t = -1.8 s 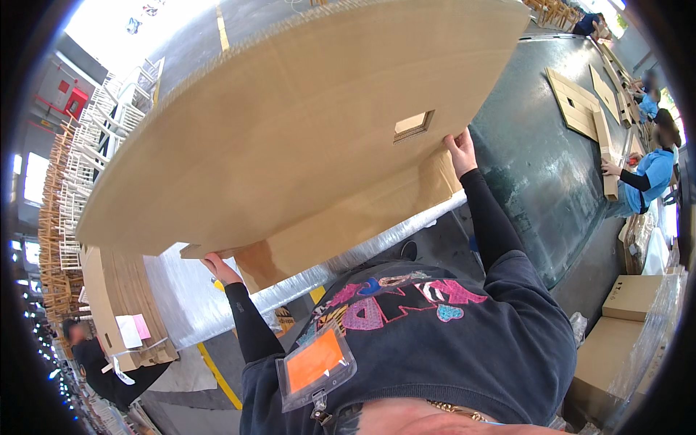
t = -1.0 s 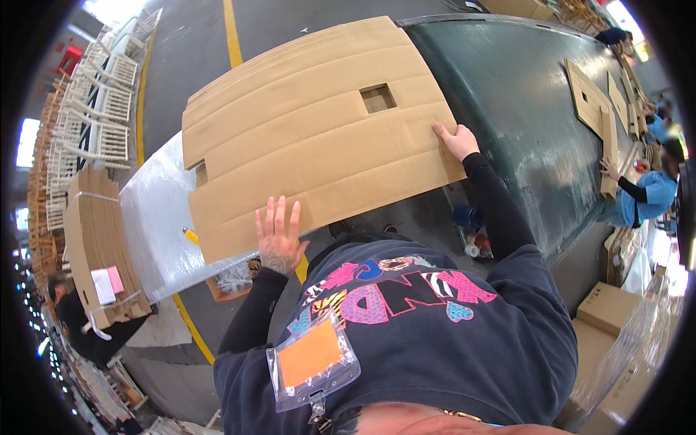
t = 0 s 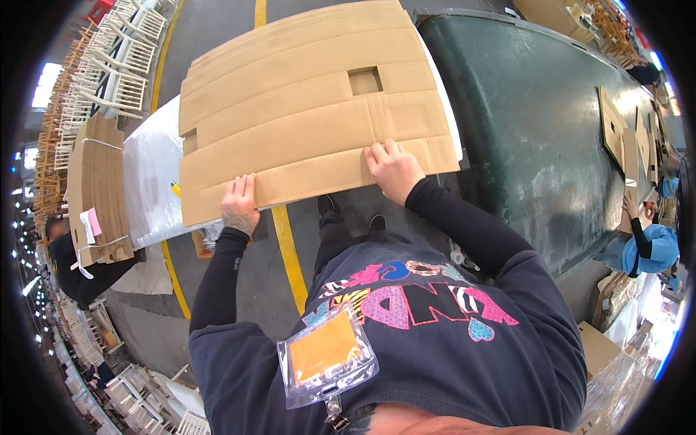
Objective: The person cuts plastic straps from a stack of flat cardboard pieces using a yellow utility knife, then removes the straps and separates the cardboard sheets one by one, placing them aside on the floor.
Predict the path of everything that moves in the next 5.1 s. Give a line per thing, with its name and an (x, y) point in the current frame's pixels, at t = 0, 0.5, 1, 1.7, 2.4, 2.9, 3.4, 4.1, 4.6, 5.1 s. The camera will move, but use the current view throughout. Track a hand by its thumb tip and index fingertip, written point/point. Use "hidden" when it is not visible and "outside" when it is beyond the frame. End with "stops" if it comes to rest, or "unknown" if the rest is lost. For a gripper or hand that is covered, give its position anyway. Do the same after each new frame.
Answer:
bunch of flat brown cardboard sheets with square hole: (313, 114) (295, 106) (293, 127) (285, 108) (292, 118) (302, 124) (304, 125) (300, 119) (299, 122) (466, 4)
left hand: (249, 199)/(254, 175) (259, 191)/(263, 184) (281, 223)/(281, 217) (271, 222)/(271, 217) (233, 106)/(233, 71) (234, 111)/(226, 87) (264, 89)/(267, 65) (263, 56)/(264, 53) (245, 68)/(240, 55) unknown
right hand: (381, 172)/(374, 154) (390, 159)/(383, 154) (241, 148)/(232, 127) (252, 146)/(239, 128) (316, 73)/(318, 53) (327, 72)/(326, 51) (315, 62)/(306, 42) (271, 154)/(253, 147) (257, 107)/(235, 77) (593, 62)/(593, 56)

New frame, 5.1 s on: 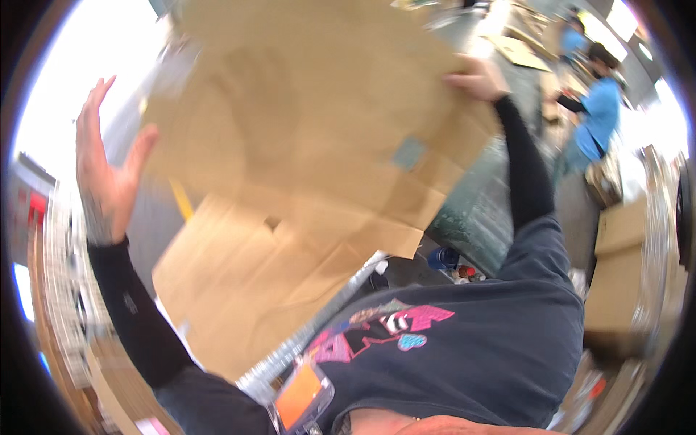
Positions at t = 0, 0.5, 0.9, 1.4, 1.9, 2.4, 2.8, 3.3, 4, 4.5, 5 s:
bunch of flat brown cardboard sheets with square hole: (321, 114) (497, 94) stops
bunch of flat brown cardboard sheets with square hole: (261, 283) (261, 283) (237, 279) (225, 293) (244, 271) (250, 271) (244, 269) (217, 248) (240, 280) (267, 282) (260, 287)
thin tan strip: hidden (292, 311) (307, 298) (392, 286) hidden hidden hidden hidden hidden hidden hidden
left hand: (146, 131)/(112, 82) (187, 308)/(180, 327) (214, 331)/(194, 338) (213, 328)/(194, 338) (196, 327)/(196, 340) (189, 327)/(194, 342) (177, 331)/(186, 341) (183, 344)/(177, 340) (190, 345)/(193, 358) (263, 352)/(250, 337) (260, 358)/(246, 346)
right hand: (442, 77)/(440, 66) (456, 97)/(468, 89) (307, 301)/(302, 283) (429, 294)/(428, 288) (349, 204)/(360, 198) (355, 195)/(366, 200) (350, 183)/(356, 183) (351, 197)/(350, 179) (355, 222)/(370, 215) (360, 241)/(384, 227) (354, 289)/(336, 281)

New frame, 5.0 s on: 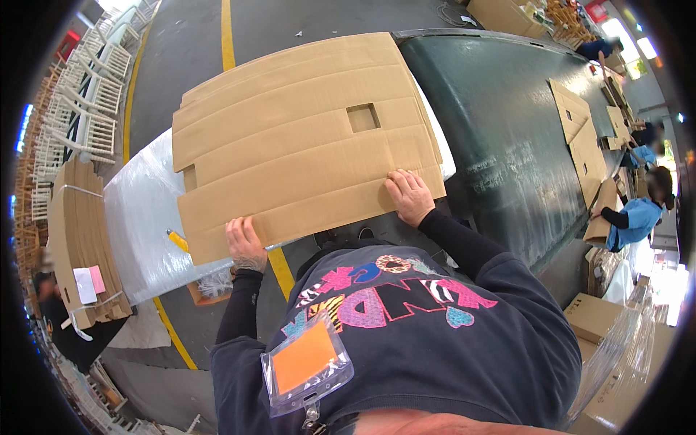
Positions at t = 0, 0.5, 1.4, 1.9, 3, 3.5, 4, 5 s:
bunch of flat brown cardboard sheets with square hole: (308, 147) (310, 142) (291, 161) (284, 139) (305, 142) (299, 141) (299, 130) (409, 111)
left hand: (252, 233)/(244, 211) (232, 225)/(239, 215) (304, 261)/(300, 258) (301, 249)/(297, 248) (241, 149)/(227, 129) (269, 124)/(268, 100) (276, 98)/(274, 77) (293, 57)/(292, 23)
right hand: (394, 198)/(385, 180) (397, 177)/(382, 174) (264, 187)/(253, 169) (271, 186)/(258, 167) (328, 107)/(323, 86) (320, 98)/(309, 80) (279, 181)/(261, 179) (441, 80)/(447, 40)

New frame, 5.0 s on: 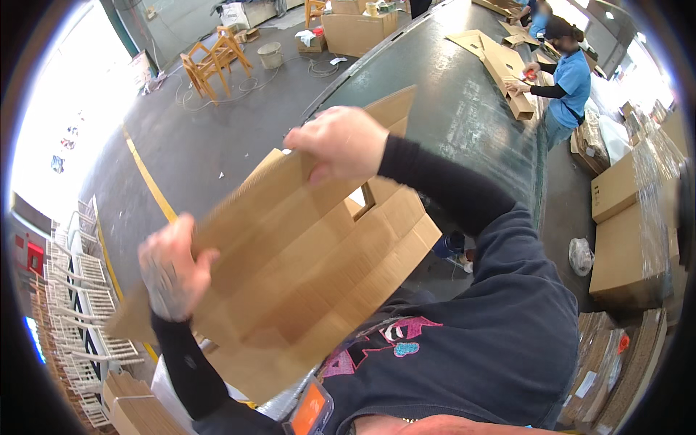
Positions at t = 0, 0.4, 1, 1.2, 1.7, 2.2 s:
bunch of flat brown cardboard sheets with square hole: (299, 256) (407, 110) (419, 104) stops
bunch of flat brown cardboard sheets with square hole: (208, 239) (208, 239) (262, 269) (260, 281) (265, 286) (270, 293)
left hand: (210, 257)/(189, 237) (204, 158)/(177, 131) (201, 349)/(205, 371) (205, 353)/(218, 367) (199, 361)/(212, 373) (305, 360)/(267, 342)
right hand: (316, 182)/(295, 148) (464, 82)/(473, 79) (336, 188)/(338, 191) (337, 196)/(342, 203) (342, 190)/(347, 192) (346, 202)/(355, 202)

